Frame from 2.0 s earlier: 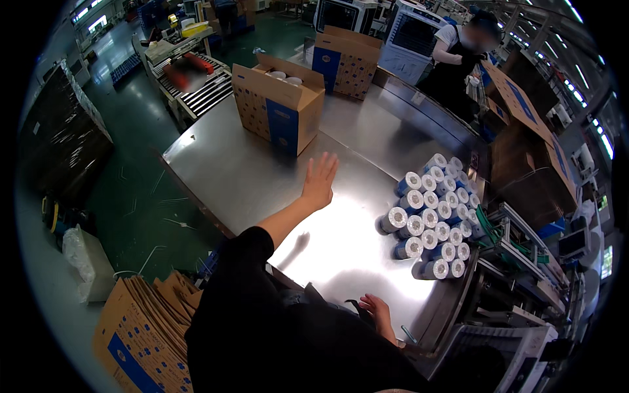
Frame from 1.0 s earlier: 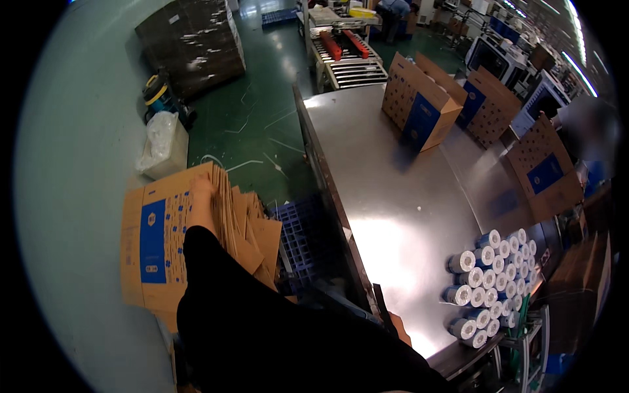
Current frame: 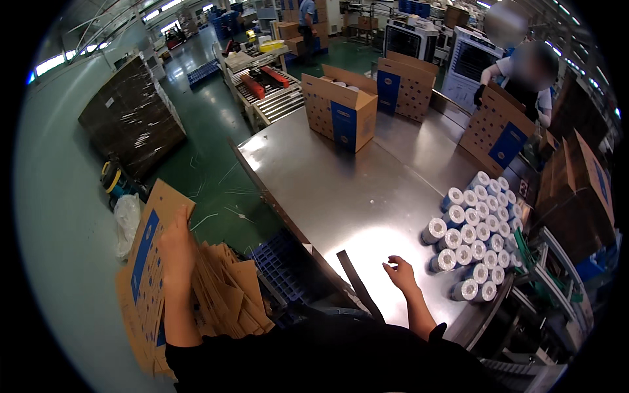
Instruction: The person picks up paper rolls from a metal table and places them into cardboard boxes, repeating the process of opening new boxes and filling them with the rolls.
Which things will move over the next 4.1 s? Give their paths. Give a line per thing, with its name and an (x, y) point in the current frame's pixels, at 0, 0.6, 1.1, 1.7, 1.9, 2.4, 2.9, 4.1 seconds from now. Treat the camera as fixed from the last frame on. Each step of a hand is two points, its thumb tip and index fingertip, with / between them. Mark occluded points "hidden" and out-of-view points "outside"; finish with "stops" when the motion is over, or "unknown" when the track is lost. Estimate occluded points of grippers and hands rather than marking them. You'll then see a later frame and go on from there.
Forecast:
brown cardboard box with blue print: (152, 275) (427, 277) (450, 300) (465, 300) (426, 294) (460, 283) (452, 287) (442, 285)
left hand: (182, 232)/(182, 209) (313, 215)/(329, 204) (393, 244)/(415, 231) (378, 253)/(377, 257) (372, 264)/(375, 270) (415, 256)/(396, 253) (427, 196)/(424, 184) (364, 215)/(365, 218)
right hand: (383, 265)/(389, 258) (440, 291)/(451, 289) (470, 305)/(485, 304) (477, 326)/(484, 343) (415, 327)/(428, 341) (482, 279)/(469, 283) (447, 300)/(467, 287) (377, 230)/(377, 228)

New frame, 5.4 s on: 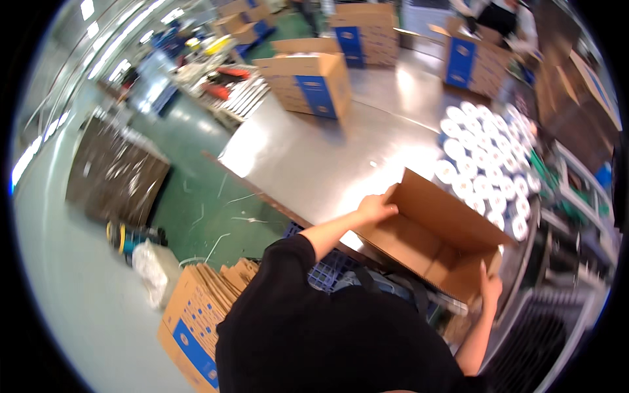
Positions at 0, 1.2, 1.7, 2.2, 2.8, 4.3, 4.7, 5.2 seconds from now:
brown cardboard box with blue print: (434, 236) (401, 267) (393, 237) stops
pair of wrapped paper rolls: hidden (450, 215) (444, 219) (475, 139) (368, 224) hidden (381, 204) (381, 204)
pair of wrapped paper rolls: hidden (486, 214) (482, 218) (526, 208) (399, 236) hidden (395, 220) (395, 220)
pair of wrapped paper rolls: hidden (447, 180) (447, 180) (447, 180) (447, 180) (416, 207) (405, 242) (408, 234)
pair of wrapped paper rolls: hidden (507, 228) (507, 228) (507, 228) (507, 228) (516, 246) (444, 242) (426, 248)
left hand: (396, 203)/(386, 205) (419, 212)/(424, 204) (442, 222)/(443, 226) (461, 132)/(474, 123) (367, 231)/(367, 229) (417, 175)/(418, 178) (405, 253)/(411, 248) (454, 206)/(456, 205)
right hand: (483, 267)/(487, 274) (461, 241)/(462, 248) (484, 234)/(477, 215) (526, 236)/(536, 214) (393, 255)/(398, 235) (514, 259)/(526, 257) (449, 271)/(454, 245) (459, 230)/(458, 229)

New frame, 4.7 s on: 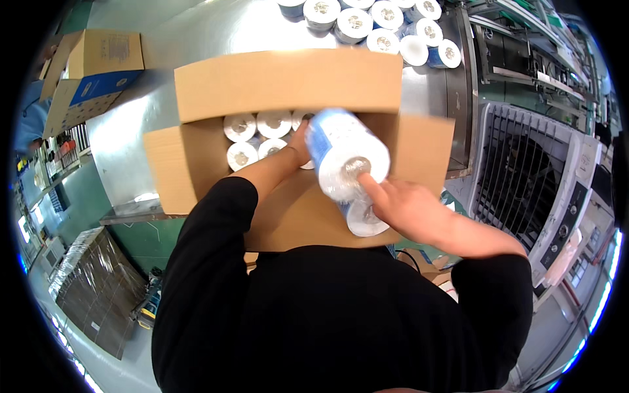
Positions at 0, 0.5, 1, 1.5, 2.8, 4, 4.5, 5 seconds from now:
pair of wrapped paper rolls: (352, 172) (336, 140) (336, 140) (336, 140) (336, 140) hidden hidden hidden
pair of wrapped paper rolls: (369, 33) (369, 33) (359, 40) outside hidden (200, 156) stops
pair of wrapped paper rolls: (421, 41) (421, 41) (408, 54) (436, 67) (243, 150) (243, 150) (243, 150) (237, 151)
pair of wrapped paper rolls: hidden (304, 4) (304, 4) hidden (300, 4) (274, 146) (283, 142) (275, 144)
pair of wrapped paper rolls: hidden hidden hidden hidden (375, 18) (305, 150) (325, 157) (328, 136)
left hand: (316, 146)/(319, 135) (340, 90)/(342, 82) (369, 51)/(361, 35) outside (299, 16)/(293, 3) (301, 149)/(302, 134) (288, 150)/(291, 141) (236, 161)/(246, 142)
right hand: (382, 196)/(371, 163) (366, 116)/(365, 109) (404, 62)/(418, 46) (439, 81)/(452, 69) (381, 34)/(394, 18) (344, 180)/(322, 133) (340, 179)/(328, 145) (336, 146)/(333, 116)

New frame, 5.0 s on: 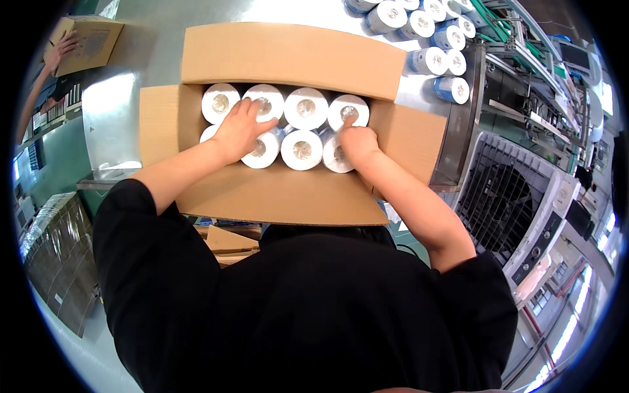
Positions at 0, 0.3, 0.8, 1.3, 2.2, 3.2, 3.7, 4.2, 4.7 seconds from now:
brown cardboard box with blue print: (287, 128) (287, 128) (287, 128) (287, 128) (287, 128) (287, 128) (287, 128) (287, 128) (278, 111)
pair of wrapped paper rolls: (261, 126) (260, 131) (292, 101) hidden hidden hidden hidden hidden hidden
pair of wrapped paper rolls: (345, 133) (343, 137) (354, 120) (354, 120) (354, 120) (354, 120) (354, 120) hidden hidden
pair of wrapped paper rolls: hidden hidden outside (376, 5) (197, 129) stops
pair of wrapped paper rolls: (442, 62) (442, 62) (442, 62) (438, 65) (318, 149) (250, 130) stops
pair of wrapped paper rolls: hidden hidden outside outside outside outside outside (298, 129) (298, 126)
pair of wrapped paper rolls: hidden hidden hidden hidden (419, 33) (419, 33) (434, 54) (375, 151) (350, 132)
left hand: (254, 136)/(270, 120) (257, 142)/(266, 134) (360, 46)/(356, 40) (380, 18)/(368, 4) (194, 155)/(199, 132) outside outside (296, 146)/(309, 133) (161, 117)/(143, 96)
right hand: (352, 144)/(355, 115) (348, 146)/(353, 117) (427, 91)/(429, 83) (429, 71)/(450, 74) (344, 173)/(324, 120) (393, 48)/(416, 61) (422, 60)/(438, 55) (390, 176)/(389, 123) (407, 131)/(427, 123)

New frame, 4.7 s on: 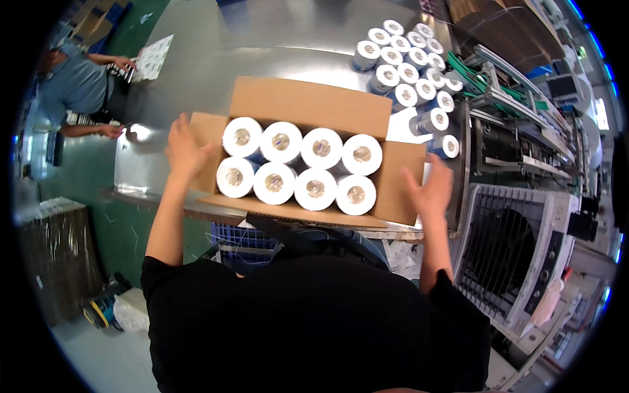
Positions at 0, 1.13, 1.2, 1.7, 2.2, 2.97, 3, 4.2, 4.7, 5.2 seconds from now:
brown cardboard box with blue print: (303, 159) (271, 146) (259, 141) (157, 74) (141, 67) stops
brown cardboard box with blue print: hidden hidden hidden (215, 368) (215, 368) (227, 381) (228, 380) (470, 315) (459, 252) (441, 264)
left hand: (212, 140)/(202, 119) (339, 202)/(324, 155) (325, 196)/(311, 151) (209, 116)/(187, 90) (191, 296)/(173, 297) (192, 316)/(182, 315) (196, 319)/(186, 317) (253, 255)/(257, 254) (314, 214)/(334, 198) (307, 227)/(309, 229)
right hand: (403, 172)/(418, 165) (335, 162)/(329, 160) (323, 162)/(319, 160) (341, 194)/(334, 193) (351, 224)/(350, 223) (332, 234)/(335, 225) (333, 236)/(335, 227) (440, 193)/(455, 188) (463, 160)/(457, 147) (431, 219)/(452, 221)

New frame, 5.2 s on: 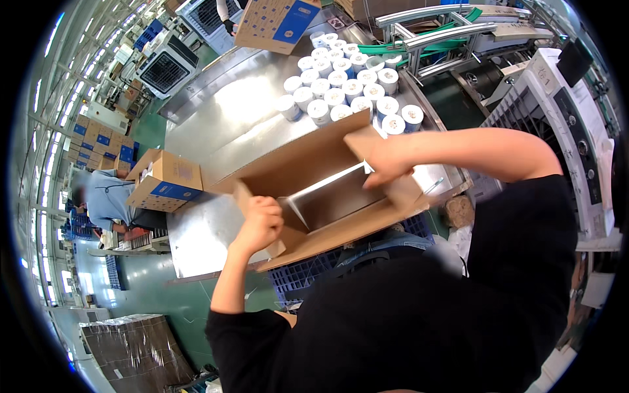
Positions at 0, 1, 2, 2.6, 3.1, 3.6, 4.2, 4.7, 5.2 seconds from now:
brown cardboard box with blue print: (322, 192) (320, 174) (346, 180) (351, 176) (369, 173) (353, 184) (354, 189) (358, 173) (358, 173)
left hand: (276, 228)/(277, 229) (240, 165)/(234, 158) (296, 214)/(297, 212) (270, 181)/(275, 183) (300, 195)/(291, 194) (310, 152)/(289, 132) (349, 175)/(348, 178) (361, 134)/(347, 129) (330, 114)/(330, 118)
right hand: (377, 177)/(405, 168) (369, 170)/(372, 137) (298, 188)/(299, 180) (424, 172)/(430, 163) (428, 161)/(452, 141) (414, 184)/(412, 174) (419, 206)/(433, 211) (420, 144)/(425, 153) (406, 142)/(400, 126)

